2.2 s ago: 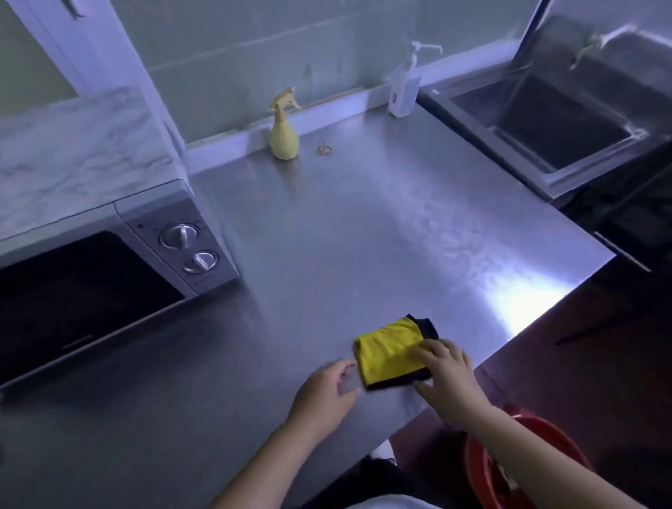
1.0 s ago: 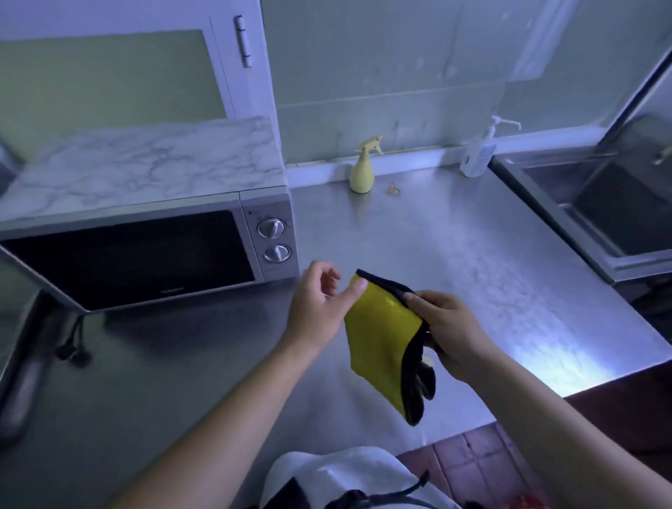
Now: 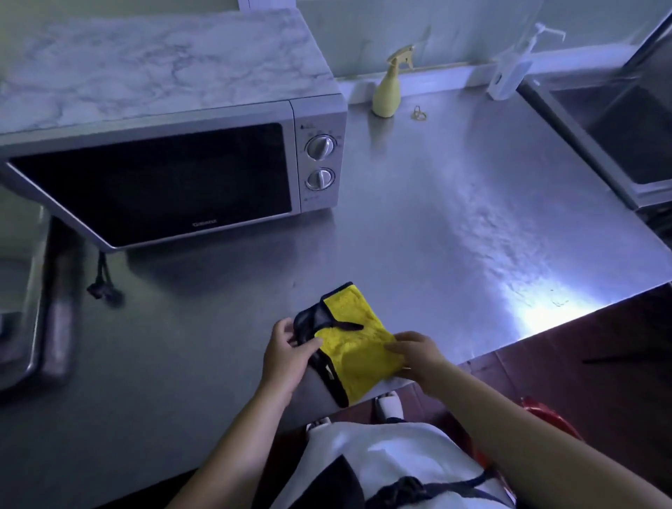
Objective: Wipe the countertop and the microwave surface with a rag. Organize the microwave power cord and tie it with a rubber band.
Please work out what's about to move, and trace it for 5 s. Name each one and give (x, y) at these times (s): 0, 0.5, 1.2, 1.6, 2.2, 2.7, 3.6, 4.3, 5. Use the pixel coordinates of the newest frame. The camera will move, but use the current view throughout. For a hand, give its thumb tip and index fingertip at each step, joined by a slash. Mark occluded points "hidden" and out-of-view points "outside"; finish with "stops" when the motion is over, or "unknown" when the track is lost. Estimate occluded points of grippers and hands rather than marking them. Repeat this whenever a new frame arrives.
yellow rag with black trim: (349, 342) (359, 336) (507, 206) (512, 157) (472, 104) (457, 115) stops
black microwave power cord: (102, 279) (102, 279) (102, 279) (102, 279) (102, 279) (102, 279) (102, 279) (100, 264) outside
left hand: (321, 341)/(304, 326) (291, 333)/(280, 295) (483, 213)/(481, 202) (495, 150)/(490, 138) (455, 84)/(448, 71) (459, 113)/(448, 102) (305, 237)/(313, 226) (101, 282)/(99, 284) outside
right hand: (386, 353)/(389, 343) (408, 340)/(415, 328) (568, 193)/(578, 170) (559, 133)/(561, 125) (500, 74)/(499, 62) (465, 109)/(461, 101) (414, 154)/(412, 150) (238, 229)/(215, 229) (211, 155)/(186, 152)

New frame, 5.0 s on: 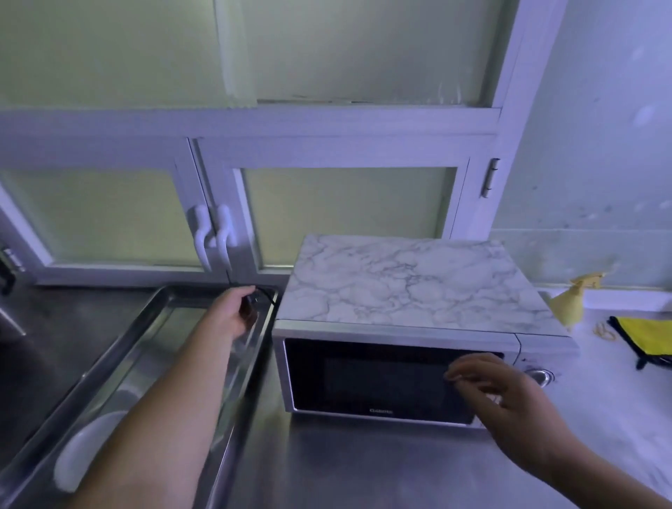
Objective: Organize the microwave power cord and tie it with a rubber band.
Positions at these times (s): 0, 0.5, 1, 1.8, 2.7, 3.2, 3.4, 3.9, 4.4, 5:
black microwave power cord: (255, 298) (274, 303) (287, 238) (524, 230) (574, 252) (544, 257) (604, 292) (604, 358) (589, 382) (587, 345)
left hand: (257, 291)/(259, 292) (280, 305)/(287, 304) (290, 235)/(291, 235) (466, 318)/(500, 278) (455, 239)/(452, 242) (519, 193)/(516, 204) (580, 259)/(566, 261) (598, 347)/(594, 322) (601, 435)/(579, 421) (608, 433)/(578, 404)
right hand: (460, 389)/(449, 390) (375, 294)/(379, 273) (374, 295)/(380, 272) (499, 185)/(478, 204) outside (612, 274)/(624, 287) (652, 295)/(664, 317) (669, 381)/outside outside/(663, 427) outside

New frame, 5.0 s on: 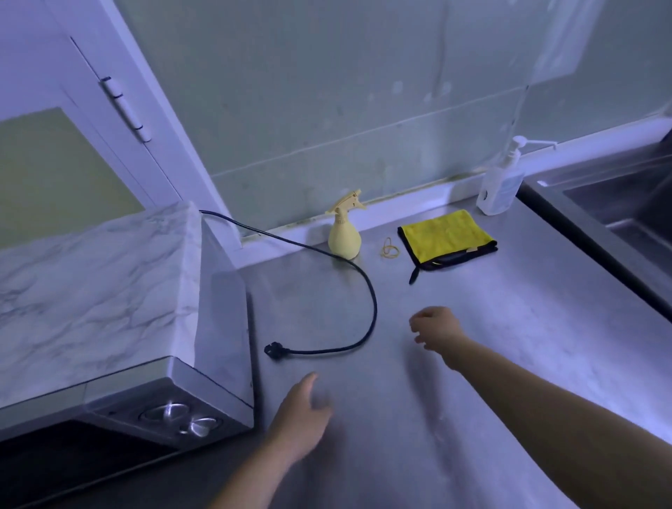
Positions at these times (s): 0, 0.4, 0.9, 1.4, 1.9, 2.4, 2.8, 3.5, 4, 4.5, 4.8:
black microwave power cord: (362, 273) (362, 273) (362, 273) (362, 273) (362, 273) (361, 312) (349, 366) (267, 505) outside outside (284, 491)
single tan rubber band: hidden hidden hidden (397, 247) hidden hidden hidden hidden outside stops
left hand: (329, 399)/(317, 367) (339, 381)/(322, 340) (353, 385)/(326, 339) (353, 384)/(325, 338) (351, 385)/(325, 338) (352, 401)/(338, 395) (358, 507)/(329, 507) outside outside outside outside
right hand: (420, 329)/(414, 333) (408, 272)/(402, 266) (395, 252)/(391, 252) (404, 239)/(402, 239) (418, 252)/(418, 247) (457, 374)/(450, 369) (448, 492)/(438, 490) outside outside outside outside

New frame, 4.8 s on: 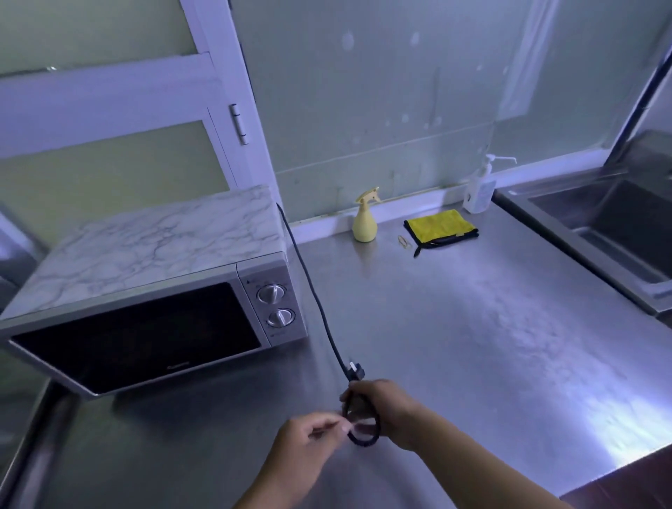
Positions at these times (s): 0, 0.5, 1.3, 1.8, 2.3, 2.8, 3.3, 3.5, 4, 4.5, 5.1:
black microwave power cord: (338, 355) (362, 336) (386, 333) (383, 331) (379, 337) (367, 341) (349, 344) (340, 345) (331, 319) (333, 300) (344, 304)
left hand: (346, 428)/(350, 434) (335, 377)/(329, 384) (337, 340)/(351, 325) (382, 323)/(387, 316) (377, 325)/(387, 325) (374, 332)/(385, 331) (367, 325)/(375, 319) (361, 325)/(369, 317) (327, 368)/(339, 366) (347, 297)/(374, 330) (364, 300)/(370, 302)
right hand: (348, 391)/(343, 401) (384, 374)/(373, 392) (405, 371)/(393, 370) (412, 356)/(401, 360) (414, 367)/(401, 371) (390, 385)/(391, 402) (370, 340)/(363, 344) (357, 336)/(351, 344) (356, 336)/(352, 324) (372, 316)/(361, 304) (377, 326)/(362, 303)

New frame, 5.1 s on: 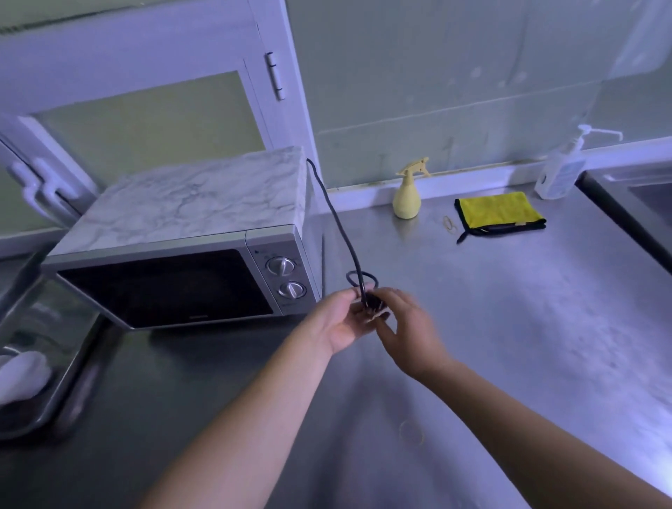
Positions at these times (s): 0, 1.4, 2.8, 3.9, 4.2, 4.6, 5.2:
black microwave power cord: (362, 285) (312, 281) (358, 219) (373, 251) (371, 255) (365, 260) (351, 239)
left hand: (372, 291)/(379, 294) (320, 298)/(326, 279) (381, 221)/(376, 233) (365, 255)/(367, 258) (332, 243)/(338, 241) (344, 269)/(343, 266) (373, 245)/(368, 256)
right hand: (381, 322)/(368, 293) (385, 295)/(379, 292) (359, 270)/(364, 261) (367, 263)/(361, 258) (367, 270)/(360, 263) (362, 285)/(352, 271) (362, 271)/(359, 271)

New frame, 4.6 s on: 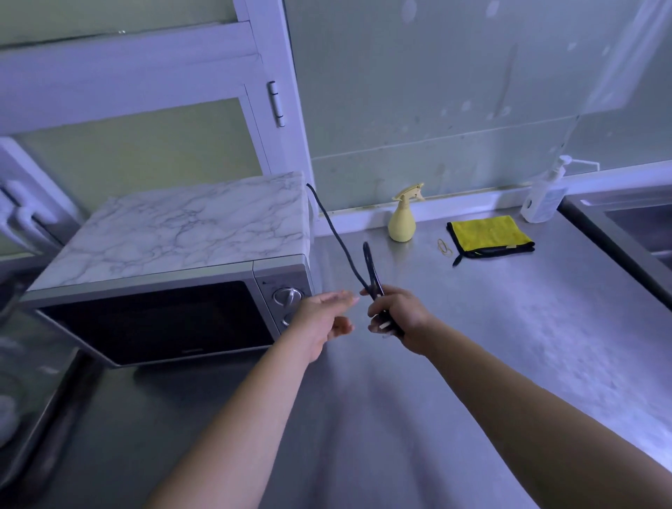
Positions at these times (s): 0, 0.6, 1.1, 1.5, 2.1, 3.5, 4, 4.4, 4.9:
black microwave power cord: (376, 289) (363, 268) (367, 271) (365, 275) (374, 280) (362, 280) (359, 284) (350, 286) (341, 277)
single tan rubber band: hidden hidden hidden hidden (411, 330) (387, 321) (381, 319) (386, 308) (393, 294)
left hand: (356, 299)/(353, 295) (384, 274)/(381, 285) (383, 280)/(390, 286) (378, 285)/(381, 289) (383, 277)/(384, 282) (372, 288)/(370, 283) (367, 288)/(367, 286) (359, 286)/(357, 287) (355, 281)/(360, 279)
right hand: (374, 315)/(362, 300) (376, 301)/(373, 301) (390, 318)/(377, 310) (382, 316)/(380, 313) (416, 350)/(430, 366) (398, 352)/(419, 370) (396, 352)/(417, 370) (430, 291)/(445, 306) (420, 289)/(400, 291)

